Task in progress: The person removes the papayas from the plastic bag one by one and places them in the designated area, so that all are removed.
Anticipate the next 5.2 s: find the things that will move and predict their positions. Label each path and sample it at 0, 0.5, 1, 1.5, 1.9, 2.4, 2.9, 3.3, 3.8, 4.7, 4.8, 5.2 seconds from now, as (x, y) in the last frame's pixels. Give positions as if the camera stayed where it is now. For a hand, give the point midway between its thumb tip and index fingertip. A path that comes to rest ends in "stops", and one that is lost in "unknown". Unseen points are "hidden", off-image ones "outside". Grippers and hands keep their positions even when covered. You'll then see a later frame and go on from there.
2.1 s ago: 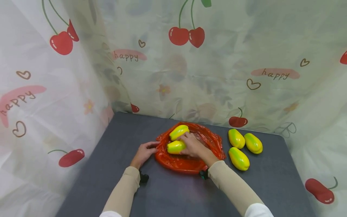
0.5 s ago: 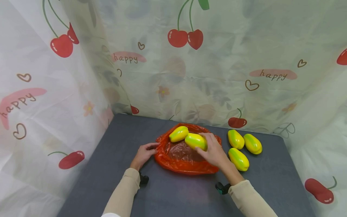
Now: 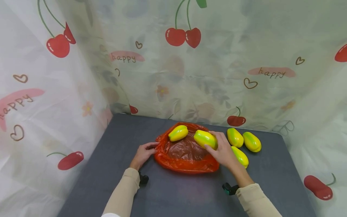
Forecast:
yellow-green papaya: (205, 139) (218, 140) (228, 140) (240, 141) (249, 143) (255, 149) (256, 155) (257, 158) (255, 159) (252, 160) stops
right hand: (206, 138) (218, 138) (227, 138) (241, 139) (248, 141) (254, 147) (256, 152) (257, 155) (255, 156) (255, 155) (256, 155) (256, 150)

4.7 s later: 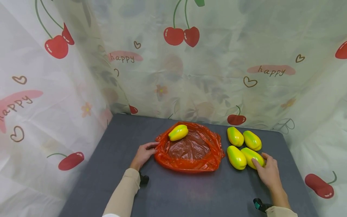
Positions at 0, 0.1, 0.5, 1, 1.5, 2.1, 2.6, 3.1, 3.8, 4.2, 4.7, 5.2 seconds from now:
right hand: (256, 154) (256, 154) (256, 149) (249, 142) (236, 139) (223, 139) (214, 139) (202, 139) (189, 139) (185, 139) (181, 136) (178, 135)

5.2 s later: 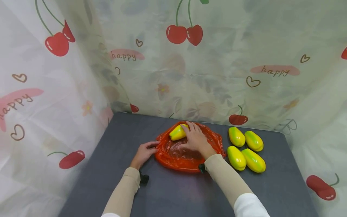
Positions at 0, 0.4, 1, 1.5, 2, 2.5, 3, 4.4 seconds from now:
yellow-green papaya: (179, 132) (179, 132) (179, 134) (179, 137) (179, 136) (179, 134) (183, 132) (204, 135)
right hand: (179, 134) (176, 134) (177, 135) (179, 135) (178, 135) (179, 133) (183, 131) (204, 134)

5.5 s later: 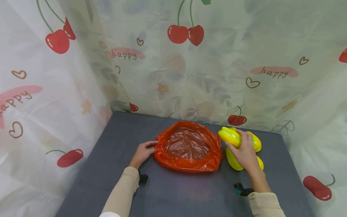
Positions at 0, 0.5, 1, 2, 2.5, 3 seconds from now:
yellow-green papaya: (230, 137) (245, 139) (257, 144) (268, 154) (270, 158) (268, 162)
right hand: (230, 135) (244, 137) (256, 142) (268, 151) (271, 155) (269, 158)

